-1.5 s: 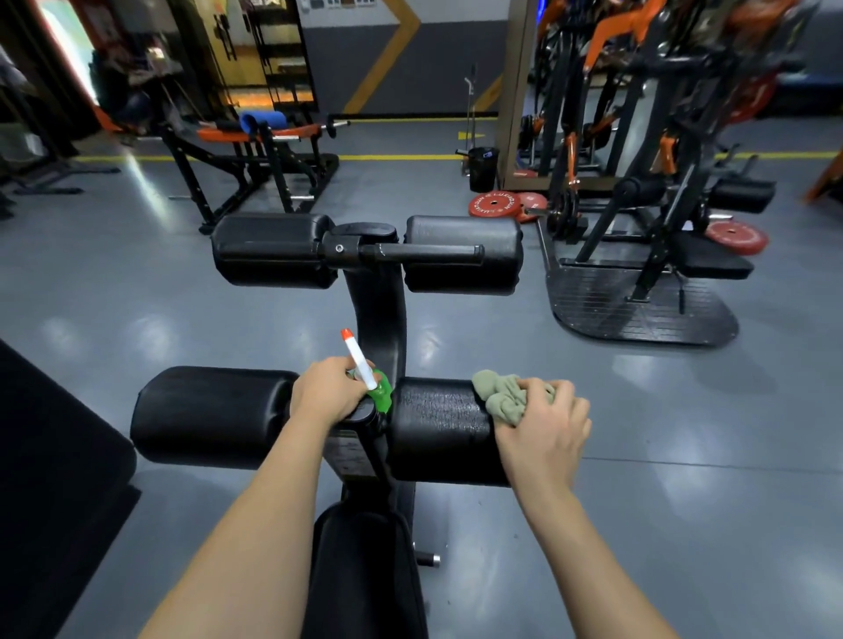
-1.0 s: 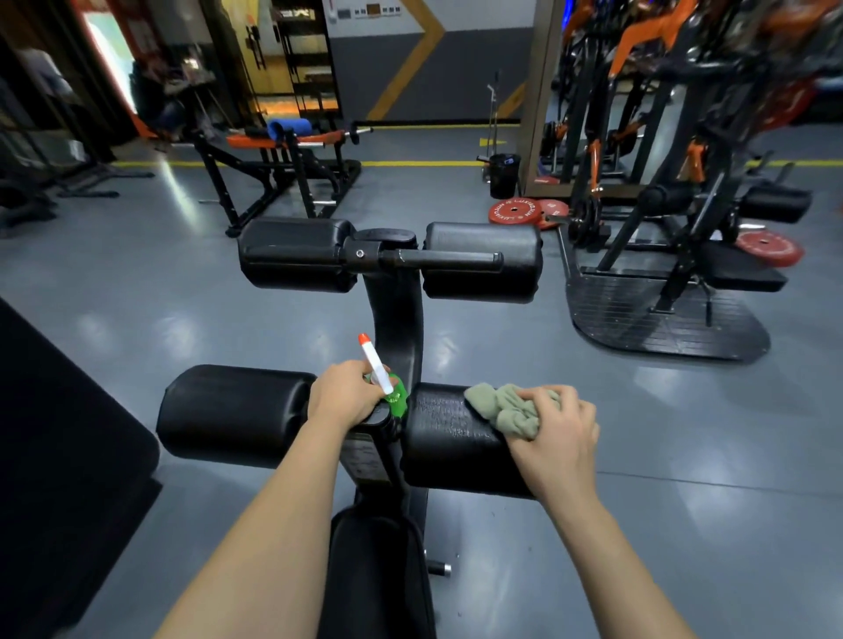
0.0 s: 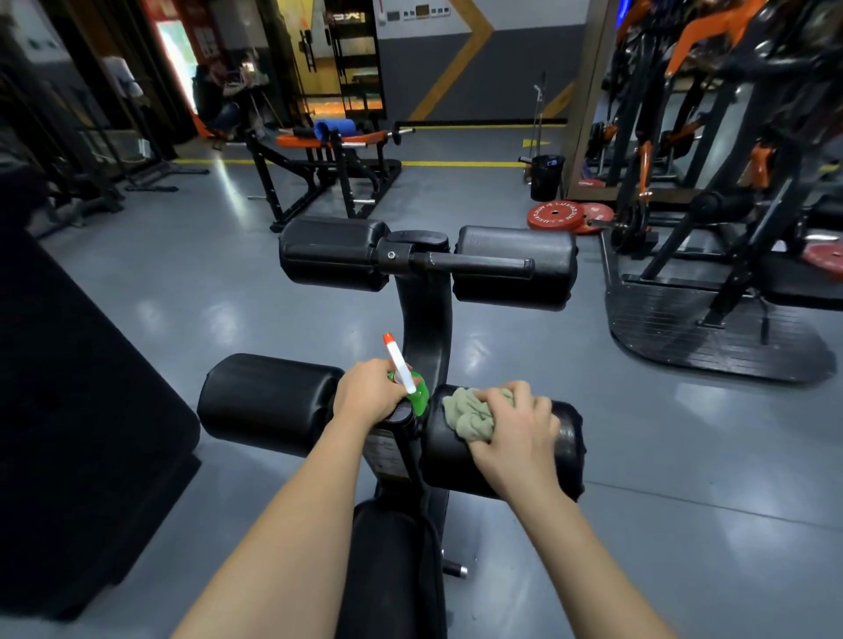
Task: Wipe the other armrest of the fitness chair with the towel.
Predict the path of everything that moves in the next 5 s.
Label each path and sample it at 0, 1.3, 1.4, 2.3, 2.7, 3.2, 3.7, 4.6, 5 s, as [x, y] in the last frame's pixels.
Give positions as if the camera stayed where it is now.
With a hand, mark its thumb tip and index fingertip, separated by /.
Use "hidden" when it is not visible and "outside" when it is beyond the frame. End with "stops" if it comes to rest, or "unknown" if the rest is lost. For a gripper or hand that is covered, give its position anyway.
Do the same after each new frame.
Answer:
pale green towel: [470, 412] [424, 423] [428, 428] [557, 399] [447, 437] [508, 418] [550, 406] [564, 401] [455, 441]
right hand: [482, 429]/[480, 401] [434, 443]/[425, 411] [443, 446]/[430, 415] [557, 403]/[566, 391] [460, 463]/[447, 430] [505, 448]/[515, 417] [559, 429]/[564, 408] [571, 414]/[576, 392] [471, 487]/[465, 439]

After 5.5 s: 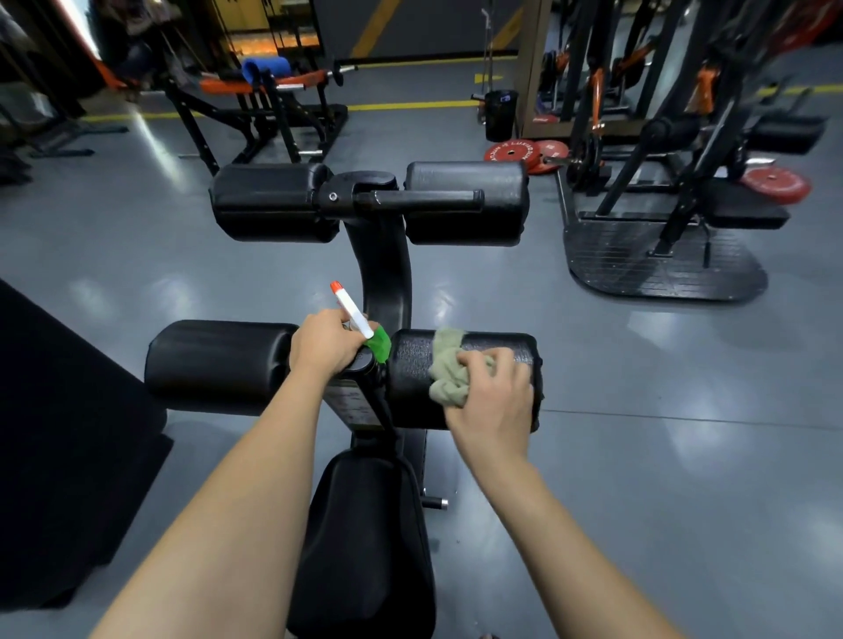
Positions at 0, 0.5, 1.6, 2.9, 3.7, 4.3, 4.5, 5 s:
green spray bottle with white and orange nozzle: [371, 337] [373, 335] [373, 337] [364, 326] [335, 312] [323, 296] [323, 299] [310, 301]
pale green towel: [450, 370] [529, 319] [437, 351] [378, 369] [443, 352] [444, 347] [448, 344] [432, 369]
left hand: [374, 320]/[361, 326] [373, 317]/[361, 324] [378, 321]/[363, 325] [364, 312]/[361, 306] [321, 280]/[328, 293] [352, 269]/[330, 276] [355, 294]/[327, 283] [353, 303]/[315, 289]
right hand: [459, 404]/[462, 366] [518, 332]/[562, 307] [453, 380]/[441, 334] [397, 406]/[388, 368] [461, 383]/[456, 350] [464, 379]/[458, 345] [464, 369]/[462, 342] [446, 398]/[439, 361]

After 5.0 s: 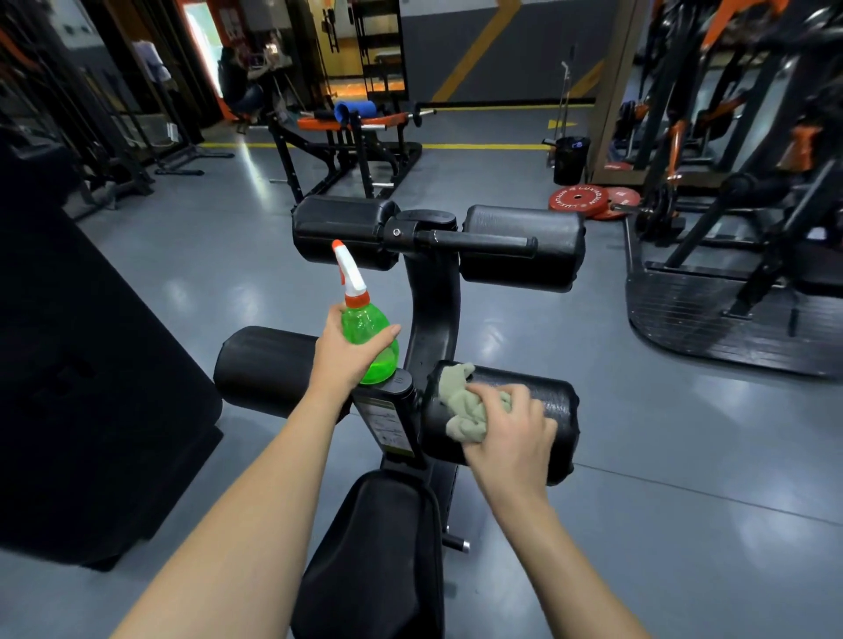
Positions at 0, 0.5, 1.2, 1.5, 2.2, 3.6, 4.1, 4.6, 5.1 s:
green spray bottle with white and orange nozzle: [362, 324] [349, 318] [348, 320] [346, 321] [342, 326] stops
pale green towel: [465, 403] [486, 418] [564, 378] [481, 412] [493, 414] [458, 366] [460, 363] [509, 367] [444, 407]
left hand: [400, 330]/[368, 313] [383, 320]/[350, 305] [382, 323]/[353, 311] [381, 322]/[352, 310] [377, 326]/[351, 315] [372, 326]/[344, 315] [374, 327]/[349, 317] stops
right hand: [476, 434]/[473, 396] [489, 456]/[491, 409] [558, 392]/[571, 367] [487, 459]/[483, 407] [502, 455]/[498, 405] [472, 376]/[465, 354] [464, 356]/[460, 351] [523, 387]/[518, 359] [450, 444]/[446, 410]

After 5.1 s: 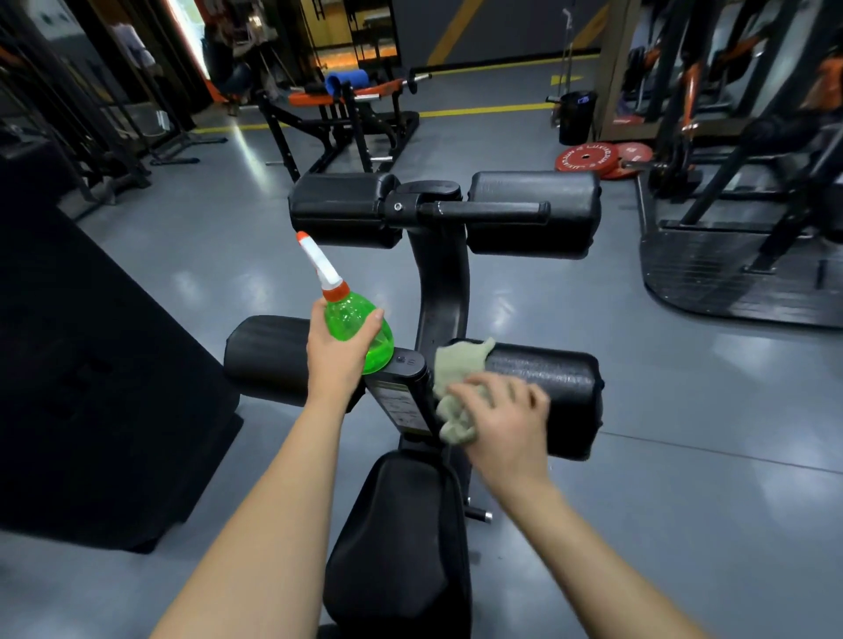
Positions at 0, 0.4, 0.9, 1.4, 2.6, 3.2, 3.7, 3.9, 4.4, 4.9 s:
green spray bottle with white and orange nozzle: [345, 314] [341, 315] [341, 316] [394, 308] [384, 320] [378, 326] [370, 322] stops
pale green towel: [458, 389] [487, 376] [491, 379] [489, 386] [516, 404] [556, 381] [452, 399] [529, 373] [516, 361] [418, 388]
left hand: [381, 312]/[355, 303] [377, 313]/[350, 303] [376, 315]/[349, 303] [425, 318]/[394, 298] [421, 328]/[386, 308] [414, 333]/[379, 313] [405, 326]/[371, 310] stops
right hand: [466, 426]/[460, 392] [495, 413]/[485, 373] [456, 410]/[478, 350] [493, 421]/[485, 345] [499, 430]/[503, 396] [540, 409]/[553, 371] [456, 418]/[455, 397] [530, 382]/[539, 360] [512, 386]/[513, 357] [438, 420]/[423, 386]

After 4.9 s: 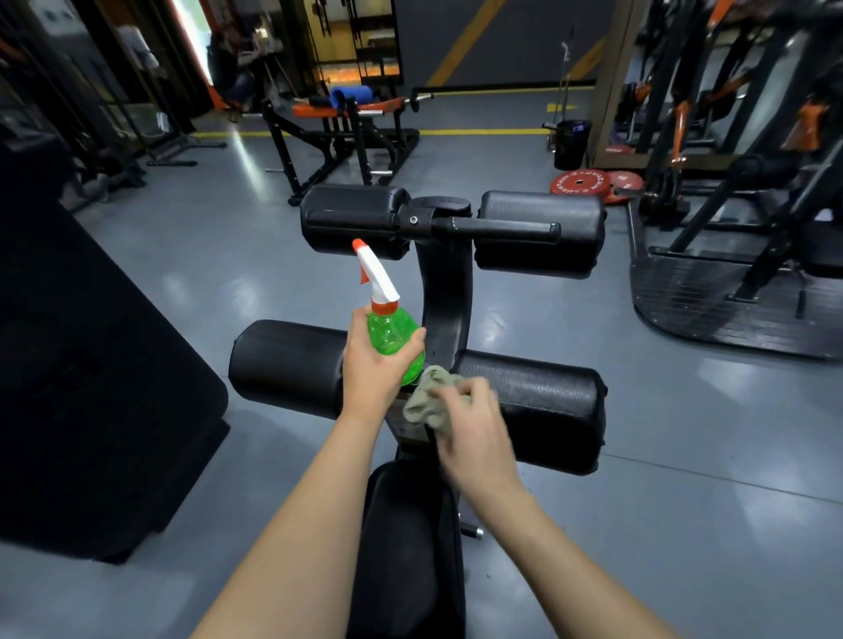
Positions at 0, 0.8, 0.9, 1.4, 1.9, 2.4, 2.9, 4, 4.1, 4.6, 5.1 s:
green spray bottle with white and orange nozzle: [390, 325] [386, 331] [387, 331] [384, 333] [379, 335] [372, 335] [372, 328] [381, 323] stops
pale green towel: [431, 398] [474, 382] [504, 382] [527, 363] [507, 390] [447, 415] [457, 380] [581, 369] [563, 376] [608, 365] [551, 361]
left hand: [422, 333]/[393, 317] [421, 337]/[391, 316] [422, 337]/[392, 315] [420, 337]/[387, 315] [416, 339]/[381, 316] [409, 339]/[376, 319] [407, 332]/[376, 318] [416, 329]/[384, 313] stops
right hand: [450, 430]/[436, 396] [495, 385]/[492, 336] [517, 376]/[526, 348] [527, 375]/[541, 346] [498, 425]/[515, 387] [452, 460]/[455, 406] [451, 424]/[467, 361] [581, 374]/[594, 361] [554, 390]/[573, 368] [600, 376]/[623, 359] [562, 377]/[567, 347]

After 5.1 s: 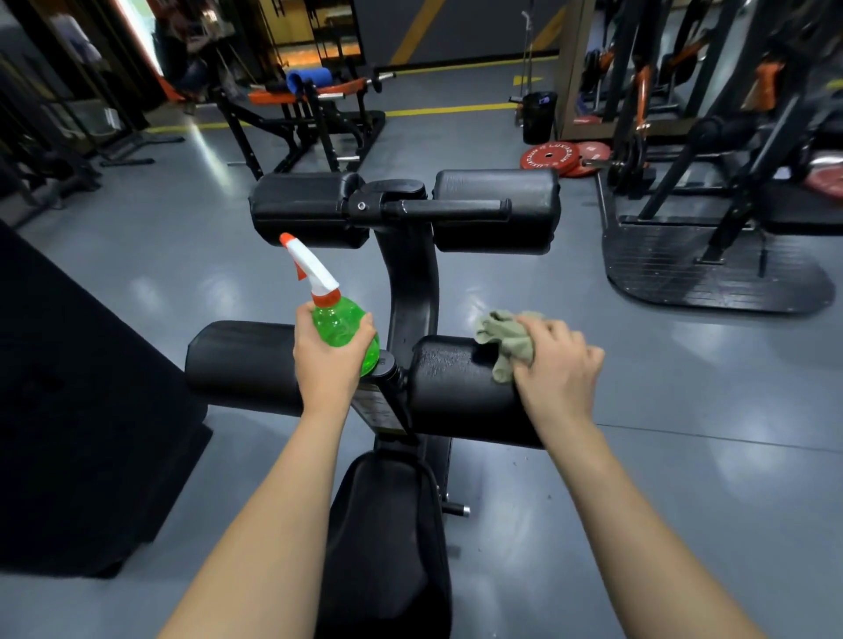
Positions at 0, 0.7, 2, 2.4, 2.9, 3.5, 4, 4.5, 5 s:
pale green towel: [508, 340] [523, 342] [503, 353] [530, 357] [542, 326] [554, 329] [414, 363] [401, 374] [475, 387]
right hand: [521, 355]/[523, 324] [516, 367]/[535, 335] [508, 393]/[513, 348] [528, 380]/[546, 354] [533, 345]/[562, 315] [539, 346]/[575, 309] [429, 398]/[426, 349] [409, 406]/[402, 375] [479, 433]/[480, 386]

